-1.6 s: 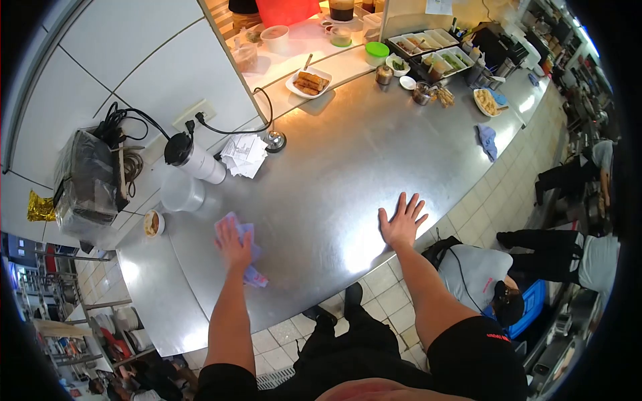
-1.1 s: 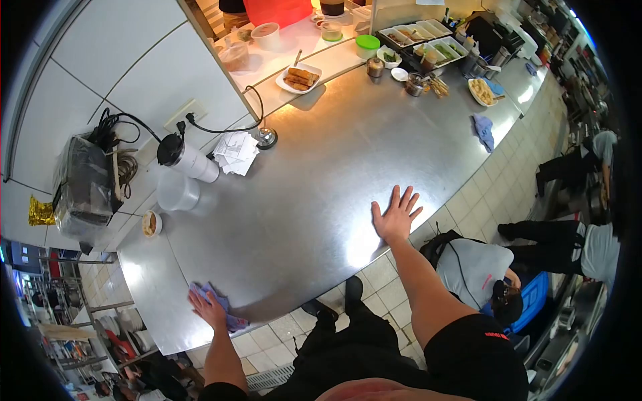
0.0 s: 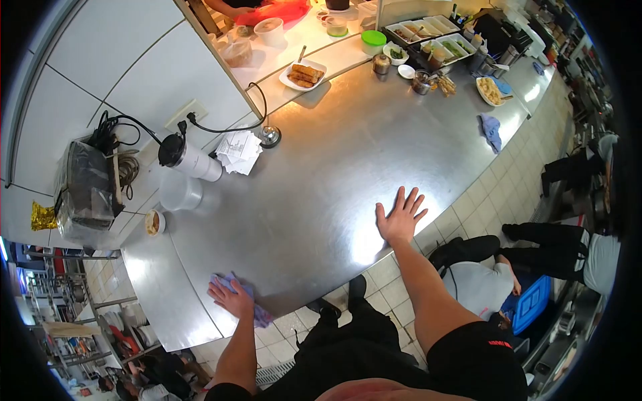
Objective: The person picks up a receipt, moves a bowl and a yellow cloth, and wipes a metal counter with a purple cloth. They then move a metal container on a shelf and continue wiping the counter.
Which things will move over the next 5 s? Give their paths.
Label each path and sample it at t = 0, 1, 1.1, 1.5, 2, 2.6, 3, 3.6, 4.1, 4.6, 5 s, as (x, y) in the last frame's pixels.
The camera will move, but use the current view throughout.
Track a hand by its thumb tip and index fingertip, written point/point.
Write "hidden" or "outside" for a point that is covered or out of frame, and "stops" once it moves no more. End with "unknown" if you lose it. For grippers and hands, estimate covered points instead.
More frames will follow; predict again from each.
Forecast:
purple cloth: (242, 300) (254, 252) (245, 236) (269, 246) (263, 235) (204, 301) (197, 268) (203, 277) (182, 333) (155, 308) (138, 290)
left hand: (236, 281)/(216, 278) (241, 239)/(236, 227) (241, 255)/(236, 243) (261, 262)/(247, 250) (273, 235)/(255, 222) (206, 294)/(190, 298) (201, 265)/(183, 263) (213, 274)/(192, 273) (187, 328)/(176, 334) unknown

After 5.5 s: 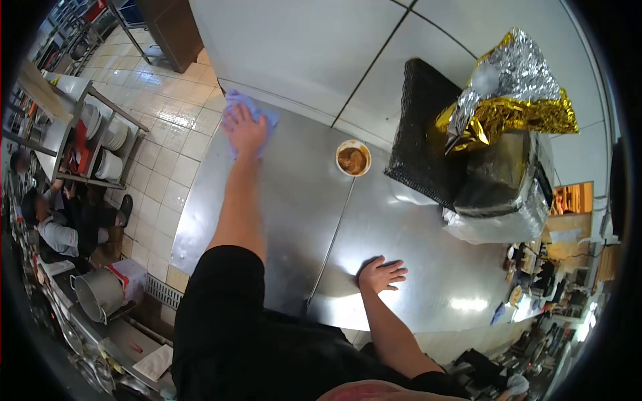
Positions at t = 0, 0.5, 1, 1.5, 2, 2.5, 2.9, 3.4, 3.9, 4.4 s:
purple cloth: (249, 122) (279, 157) (210, 252) (324, 309) (363, 305) (377, 280) (378, 273) (379, 276) (384, 290) (359, 301)
left hand: (265, 118)/(245, 103) (283, 162)/(279, 141) (227, 254)/(207, 235) (328, 323)/(326, 300) (360, 311)/(368, 293) (371, 287)/(378, 267) (371, 280)/(378, 261) (371, 279)/(379, 261) (379, 292)/(385, 274) (359, 296)/(356, 289)

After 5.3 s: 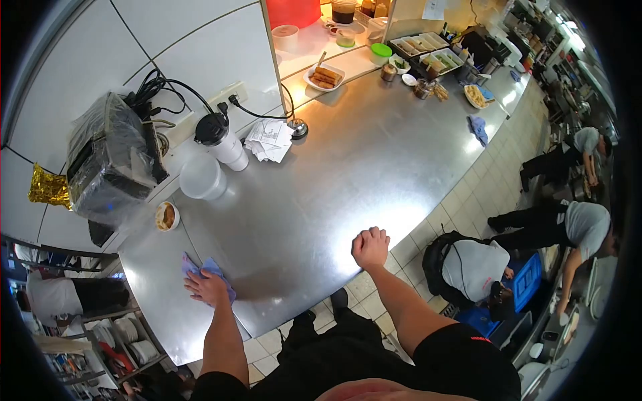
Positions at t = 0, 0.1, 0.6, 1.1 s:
purple cloth: (208, 277) (207, 275) (212, 268) (254, 256)
left hand: (202, 272)/(188, 274) (202, 270)/(187, 272) (219, 258)/(199, 253) (276, 254)/(253, 243)

